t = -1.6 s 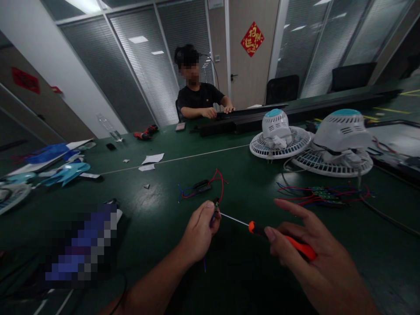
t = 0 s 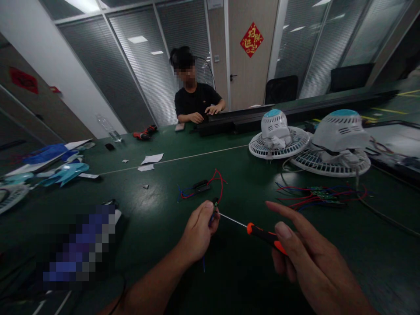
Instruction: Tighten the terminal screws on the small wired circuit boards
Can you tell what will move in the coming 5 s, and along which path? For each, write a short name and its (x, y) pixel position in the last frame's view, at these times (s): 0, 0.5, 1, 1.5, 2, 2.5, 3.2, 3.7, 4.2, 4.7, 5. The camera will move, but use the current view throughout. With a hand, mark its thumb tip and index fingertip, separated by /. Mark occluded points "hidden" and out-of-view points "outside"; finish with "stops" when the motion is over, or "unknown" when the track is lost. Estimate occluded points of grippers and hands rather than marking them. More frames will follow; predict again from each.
right hand: (278, 226)/(266, 207) (269, 231)/(268, 207) (268, 237)/(265, 211) (272, 237)/(265, 210) (270, 237)/(266, 213) (273, 235)/(263, 210) (270, 238)/(269, 211) (271, 234)/(264, 208) (271, 236)/(266, 209) (266, 238)/(265, 211) (276, 228)/(263, 206)

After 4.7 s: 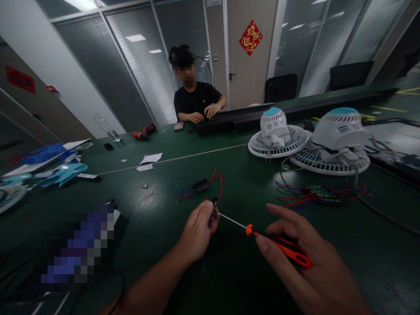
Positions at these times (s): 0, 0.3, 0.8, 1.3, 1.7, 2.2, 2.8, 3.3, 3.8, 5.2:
right hand: (266, 238)/(264, 210) (275, 227)/(263, 205) (271, 233)/(267, 206) (271, 233)/(270, 207) (270, 235)/(270, 207) (274, 230)/(263, 207) (271, 234)/(269, 205) (271, 235)/(268, 206) (270, 229)/(263, 206) (270, 233)/(264, 208)

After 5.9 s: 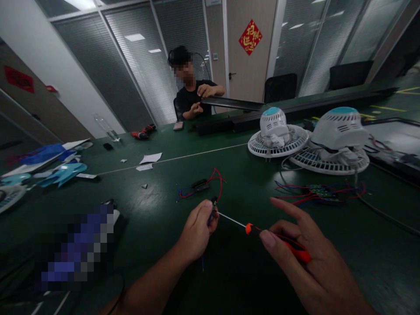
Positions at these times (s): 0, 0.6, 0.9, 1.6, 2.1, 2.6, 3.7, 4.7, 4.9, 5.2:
right hand: (269, 234)/(269, 205) (276, 229)/(275, 196) (271, 232)/(267, 199) (275, 222)/(269, 200) (270, 229)/(272, 203) (277, 223)/(266, 205) (274, 223)/(266, 202) (268, 231)/(269, 204) (275, 225)/(265, 203) (271, 229)/(266, 203)

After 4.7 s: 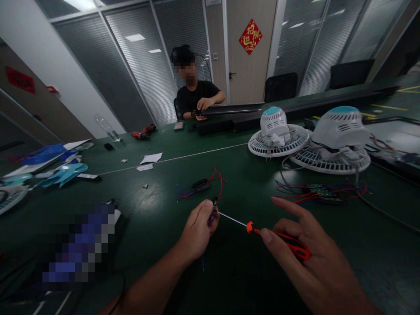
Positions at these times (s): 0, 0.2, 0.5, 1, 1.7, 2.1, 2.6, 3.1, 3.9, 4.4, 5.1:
right hand: (269, 231)/(269, 203) (276, 225)/(266, 203) (272, 228)/(267, 203) (270, 232)/(270, 204) (270, 229)/(268, 202) (267, 232)/(266, 204) (271, 229)/(265, 203) (268, 230)/(266, 204) (270, 227)/(266, 204) (266, 231)/(266, 205) (270, 224)/(266, 204)

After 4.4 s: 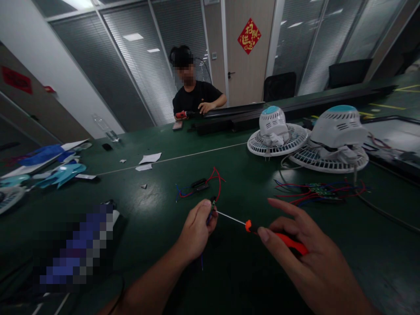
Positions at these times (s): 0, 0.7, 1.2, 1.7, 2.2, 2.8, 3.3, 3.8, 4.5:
right hand: (265, 230)/(265, 204) (269, 223)/(265, 203) (268, 224)/(270, 202) (269, 218)/(264, 203) (267, 223)/(268, 202) (276, 216)/(265, 205) (269, 223)/(268, 204) (269, 223)/(270, 203) (276, 216)/(267, 204)

